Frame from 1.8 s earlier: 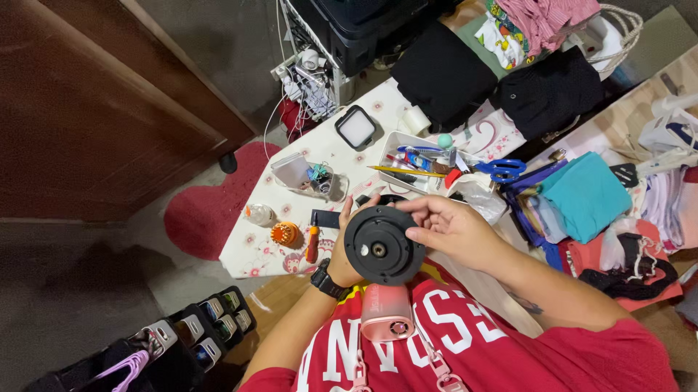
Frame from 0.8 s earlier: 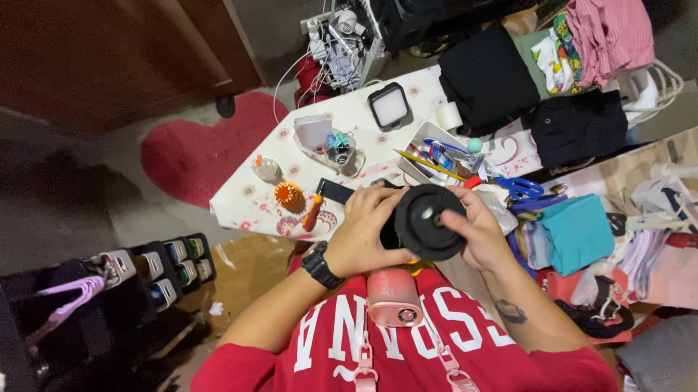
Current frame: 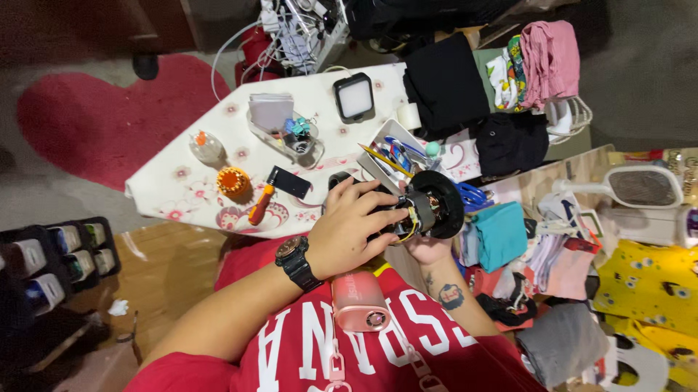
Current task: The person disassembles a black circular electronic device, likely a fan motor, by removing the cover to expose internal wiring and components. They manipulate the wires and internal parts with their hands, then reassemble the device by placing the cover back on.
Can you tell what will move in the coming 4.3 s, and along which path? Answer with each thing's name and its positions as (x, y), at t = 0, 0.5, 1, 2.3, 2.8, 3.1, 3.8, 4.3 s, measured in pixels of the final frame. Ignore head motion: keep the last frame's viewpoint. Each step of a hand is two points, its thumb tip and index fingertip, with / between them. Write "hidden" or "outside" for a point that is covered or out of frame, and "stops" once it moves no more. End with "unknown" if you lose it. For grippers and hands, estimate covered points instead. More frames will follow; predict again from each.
motor assembly with round black cover: (425, 208) (422, 209) (417, 209) (398, 217) (393, 217) (389, 219) (400, 224) (383, 208)
left hand: (391, 241)/(405, 215) (405, 227)/(411, 200) (405, 230)/(407, 204) (365, 229)/(368, 216) (364, 225)/(359, 215) (361, 226)/(357, 215) (376, 245)/(378, 231) (348, 202)/(352, 196)
right hand: (448, 201)/(422, 184) (427, 209)/(403, 192) (421, 209)/(401, 191) (413, 201)/(413, 186) (400, 206)/(410, 185) (397, 212)/(407, 189) (428, 202)/(421, 193) (429, 198)/(418, 169)

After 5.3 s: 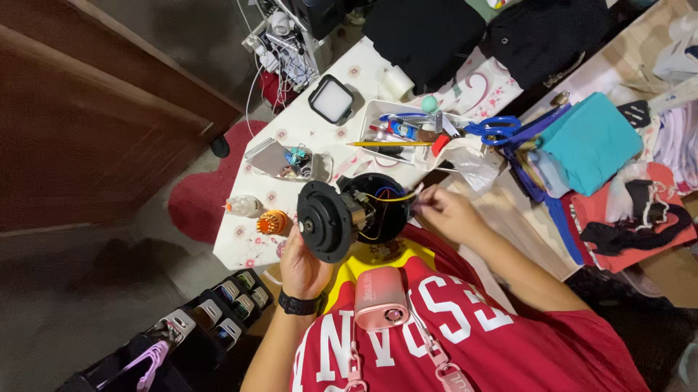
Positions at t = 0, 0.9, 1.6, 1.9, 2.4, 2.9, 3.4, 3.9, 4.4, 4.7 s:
motor assembly with round black cover: (332, 220) (332, 217) (332, 222) (333, 224) (336, 240) (342, 242) stops
black cord with colored wires: (406, 197) (419, 173) (403, 169) (401, 165) (417, 177) (409, 182) (396, 194) (392, 197) (383, 196) (381, 196)
left hand: (298, 229)/(320, 204) (298, 227)/(317, 203) (301, 230)/(320, 206) (301, 228)/(319, 207) (301, 237)/(325, 211) (303, 238)/(330, 221) (306, 238)/(327, 223) (307, 236)/(329, 222) stops
right hand: (421, 211)/(421, 202) (449, 171)/(430, 146) (436, 177)/(432, 155) (434, 170)/(426, 160) (446, 163)/(436, 162) (430, 167)/(422, 167) (404, 183)/(399, 179) (409, 188)/(401, 182) (406, 188)/(398, 180) (405, 184)/(397, 178)

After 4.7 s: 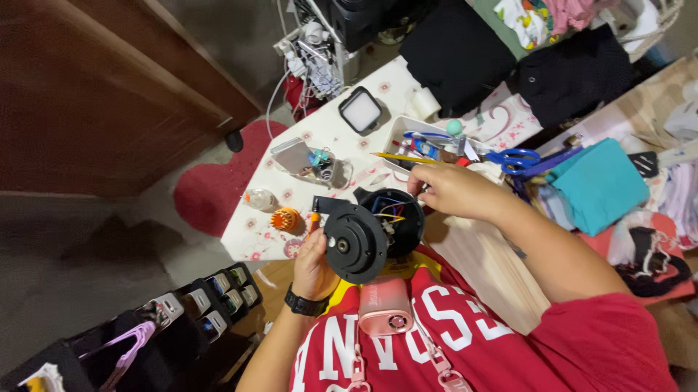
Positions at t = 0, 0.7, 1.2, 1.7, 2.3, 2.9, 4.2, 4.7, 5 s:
motor assembly with round black cover: (358, 243) (360, 240) (366, 232) (349, 238) (337, 234) (342, 240) (340, 233) stops
black cord with colored wires: (397, 206) (398, 209) (397, 203) (390, 211) (389, 216) (388, 218) (381, 221) (387, 220) (392, 220)
left hand: (321, 235)/(346, 223) (323, 234)/(339, 227) (327, 232)/(339, 230) (316, 235)/(334, 223) (305, 232)/(322, 214) (313, 236)/(330, 221) (309, 234)/(326, 220) (314, 233)/(330, 225) (311, 233)/(327, 227)
right hand: (421, 197)/(414, 190) (424, 200)/(427, 195) (422, 200)/(423, 197) (418, 206)/(400, 201) (415, 206)/(399, 201) (416, 208)/(396, 208) (387, 234)/(389, 217) (382, 238)/(388, 219) (398, 219)/(399, 216)

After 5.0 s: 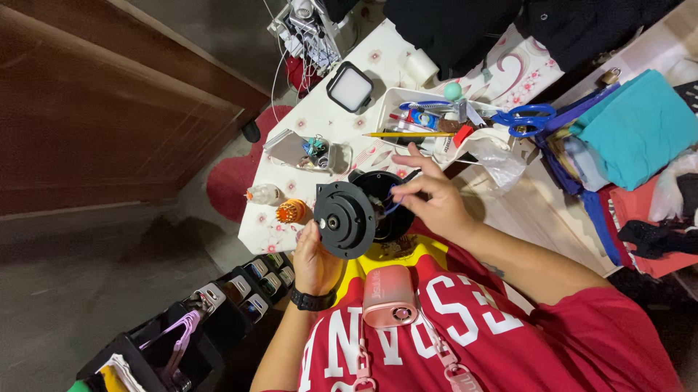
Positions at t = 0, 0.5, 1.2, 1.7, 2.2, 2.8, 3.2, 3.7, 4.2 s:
motor assembly with round black cover: (347, 219) (338, 216) (343, 215) (355, 211) (367, 212) (379, 210) stops
left hand: (313, 224)/(328, 216) (306, 219)/(324, 205) (310, 223)/(327, 210) (320, 222)/(335, 211) (331, 222)/(343, 211) (346, 223)/(355, 217) (355, 223)/(360, 220) (376, 232)/(350, 193) (398, 231)/(373, 184)
right hand: (399, 201)/(398, 198) (411, 198)/(412, 218) (394, 227)/(394, 203) (406, 228)/(404, 201) (412, 212)/(408, 204) (410, 207)/(406, 191) (411, 210)/(408, 182) (412, 231)/(399, 173) (408, 240)/(400, 167)

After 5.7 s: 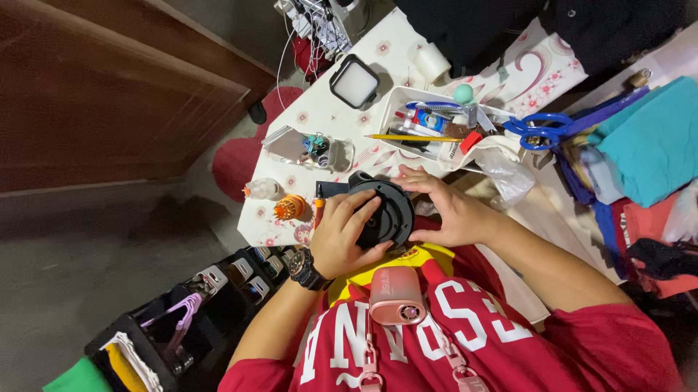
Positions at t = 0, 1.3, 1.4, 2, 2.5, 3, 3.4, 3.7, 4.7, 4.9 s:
motor assembly with round black cover: (381, 216) (355, 222) (352, 225) (335, 233) (333, 228) (333, 230) (335, 232) (339, 232) (338, 213) (338, 212)
left hand: (387, 242)/(377, 199) (360, 246)/(337, 207) (359, 249)/(335, 210) (345, 256)/(313, 219) (343, 250)/(309, 215) (339, 250)/(310, 214) (340, 252)/(312, 214) (346, 254)/(318, 216) (336, 223)/(313, 194) (334, 222)/(314, 192)
right hand: (410, 239)/(403, 187) (395, 235)/(384, 195) (397, 235)/(386, 195) (410, 227)/(409, 195) (399, 248)/(389, 238) (397, 251)/(403, 237) (394, 237)/(396, 226) (400, 231)/(381, 198) (382, 229)/(384, 214) (385, 227)/(387, 213)

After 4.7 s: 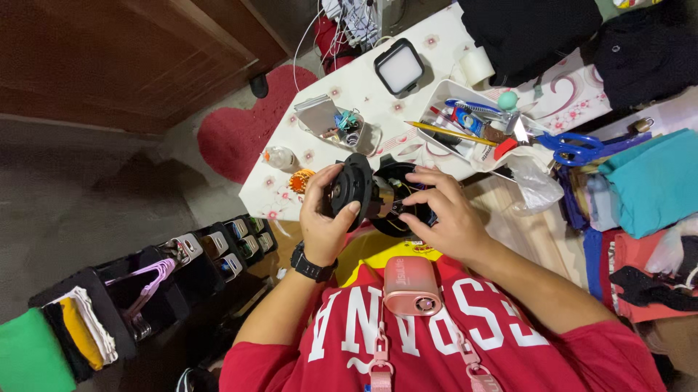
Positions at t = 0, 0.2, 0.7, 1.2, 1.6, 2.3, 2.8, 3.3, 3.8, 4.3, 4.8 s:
motor assembly with round black cover: (360, 194) (360, 193) (362, 191) (362, 190) (360, 188) (363, 190) (363, 193) (389, 226) (399, 231) stops
left hand: (357, 204)/(338, 169) (354, 203)/(339, 168) (356, 200)/(339, 166) (354, 195)/(340, 165) (348, 192)/(338, 163) (350, 192)/(340, 164) (349, 197)/(340, 165) (397, 254)/(384, 226) (390, 264)/(414, 266) (398, 274)/(412, 273) (398, 277)/(414, 271)
right hand: (403, 218)/(410, 203) (405, 217)/(412, 203) (406, 215)/(409, 202) (406, 215)/(410, 200) (404, 213)/(408, 199) (406, 212)/(409, 197) (406, 216)/(408, 202) (415, 218)/(411, 171) (421, 216)/(420, 188) (420, 219)/(431, 198) (415, 223)/(434, 201)

